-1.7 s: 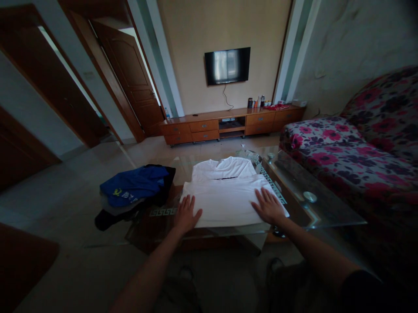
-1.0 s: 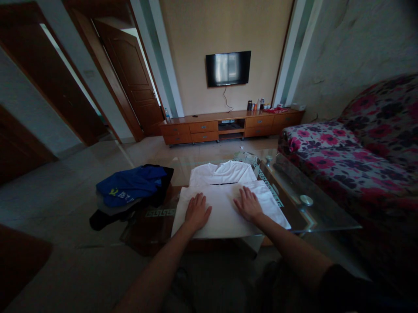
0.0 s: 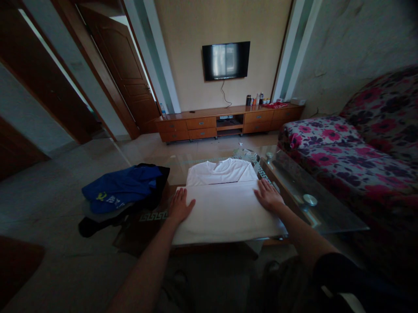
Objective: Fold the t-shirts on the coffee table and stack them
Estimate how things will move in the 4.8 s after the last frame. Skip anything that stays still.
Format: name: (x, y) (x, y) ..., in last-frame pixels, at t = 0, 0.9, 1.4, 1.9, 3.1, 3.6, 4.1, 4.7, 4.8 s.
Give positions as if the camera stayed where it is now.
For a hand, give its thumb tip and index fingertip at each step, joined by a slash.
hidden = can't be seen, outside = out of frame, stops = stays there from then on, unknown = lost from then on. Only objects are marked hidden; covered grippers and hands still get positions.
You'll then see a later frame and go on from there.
white t-shirt: (225, 202) (224, 202) (223, 203) (224, 207) (223, 202) (226, 212) stops
left hand: (193, 200)/(185, 190) (188, 202)/(181, 192) (188, 182)/(184, 179) (191, 171)/(188, 168) (190, 173)/(192, 167) (181, 216)/(187, 213) (201, 213)/(204, 199) (198, 223)/(203, 220) (196, 227)/(201, 225)
right hand: (256, 190)/(260, 182) (255, 193)/(262, 183) (252, 175)/(257, 169) unknown

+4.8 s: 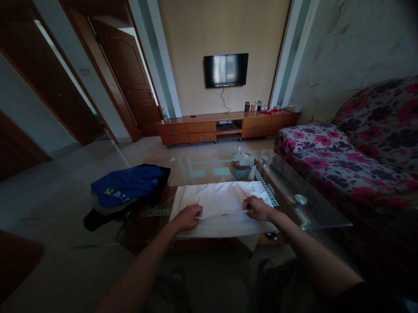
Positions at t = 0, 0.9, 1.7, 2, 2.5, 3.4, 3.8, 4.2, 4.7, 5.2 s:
left hand: (195, 221)/(199, 219) (184, 206)/(179, 210) (184, 213)/(179, 222) (183, 214)/(181, 221) (184, 209)/(181, 208) (214, 193)/(212, 185) (216, 196)/(214, 185) (217, 194)/(211, 184) (215, 194)/(214, 185) (198, 195)/(192, 186)
right hand: (251, 214)/(246, 211) (258, 198)/(266, 204) (259, 207)/(266, 215) (260, 213)/(266, 216) (257, 200)/(262, 200) (220, 189)/(226, 180) (215, 192)/(217, 184) (219, 191)/(224, 183) (217, 192)/(219, 184) (238, 190)/(244, 182)

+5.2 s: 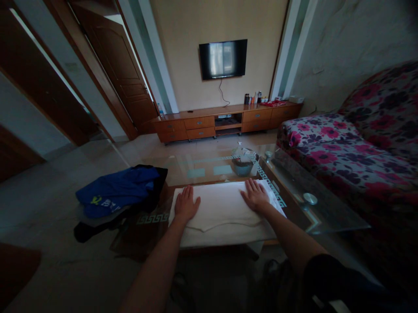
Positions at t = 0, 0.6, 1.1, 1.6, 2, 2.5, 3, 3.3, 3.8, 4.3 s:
white t-shirt: (223, 212) (223, 211) (223, 211) (225, 210) (226, 210) (226, 211) (226, 205) stops
left hand: (198, 198)/(191, 188) (193, 197)/(184, 188) (193, 197)/(188, 187) (204, 203)/(202, 191) (219, 216)/(218, 200) (217, 216)/(218, 203) (197, 210)/(195, 199) (194, 205)/(191, 195) (188, 205)/(175, 199) (187, 208)/(181, 205)
right hand: (242, 191)/(247, 181) (251, 188)/(260, 179) (251, 187)/(257, 179) (240, 195)/(244, 185) (232, 207)/(234, 193) (231, 210)/(230, 196) unknown

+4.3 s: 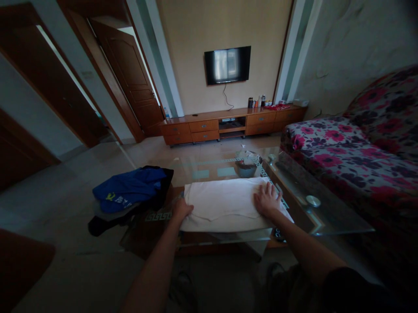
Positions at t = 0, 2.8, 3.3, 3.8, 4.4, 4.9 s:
white t-shirt: (230, 204) (248, 199) (250, 201) stops
left hand: (192, 206)/(187, 203) (271, 216)/(274, 214) (287, 230)/(290, 238) (234, 220)/(237, 216) (234, 216)/(236, 215) (235, 220)/(235, 224)
right hand: (257, 193)/(262, 186) (260, 184)/(259, 181) (269, 187)/(269, 180) (252, 215)/(250, 209) (255, 205)/(255, 204) (255, 216)/(254, 216)

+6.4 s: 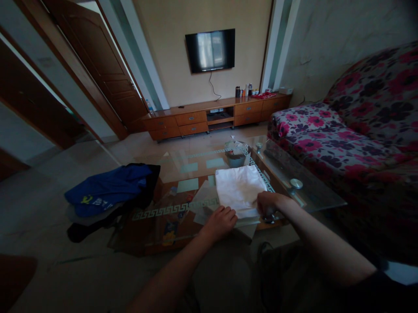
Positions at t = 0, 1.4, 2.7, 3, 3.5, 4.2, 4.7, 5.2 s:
white t-shirt: (240, 190) (231, 183) (231, 184) (233, 188) (233, 188) (237, 200) (229, 205) (226, 200)
left hand: (234, 221)/(235, 221) (205, 201)/(209, 198) (203, 203)/(206, 202) (210, 215)/(210, 212) (226, 213)/(227, 198) (226, 212)/(229, 206) (217, 205)/(219, 199) (214, 199)/(210, 185)
right hand: (270, 217)/(265, 215) (247, 201)/(244, 200) (249, 204)/(245, 202) (261, 215)/(258, 211) (236, 199)/(235, 185) (228, 199)/(235, 186) (223, 207)/(219, 193) (235, 189)/(237, 179)

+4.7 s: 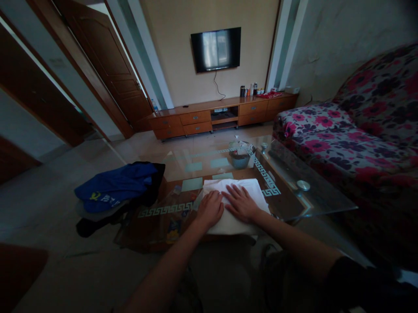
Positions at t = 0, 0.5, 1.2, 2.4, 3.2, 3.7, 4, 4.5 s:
left hand: (222, 205)/(223, 199) (218, 198)/(214, 184) (214, 208)/(216, 196) (217, 215)/(221, 199) (214, 192)/(211, 192) (204, 178)/(203, 180) (208, 193)/(205, 186) (220, 209)/(218, 197)
right hand: (227, 207)/(224, 193) (239, 189)/(241, 179) (227, 217)/(225, 198) (246, 202)/(242, 200) (254, 197)/(254, 198) (246, 158)/(249, 159) (243, 173)/(247, 166) (239, 190)/(242, 180)

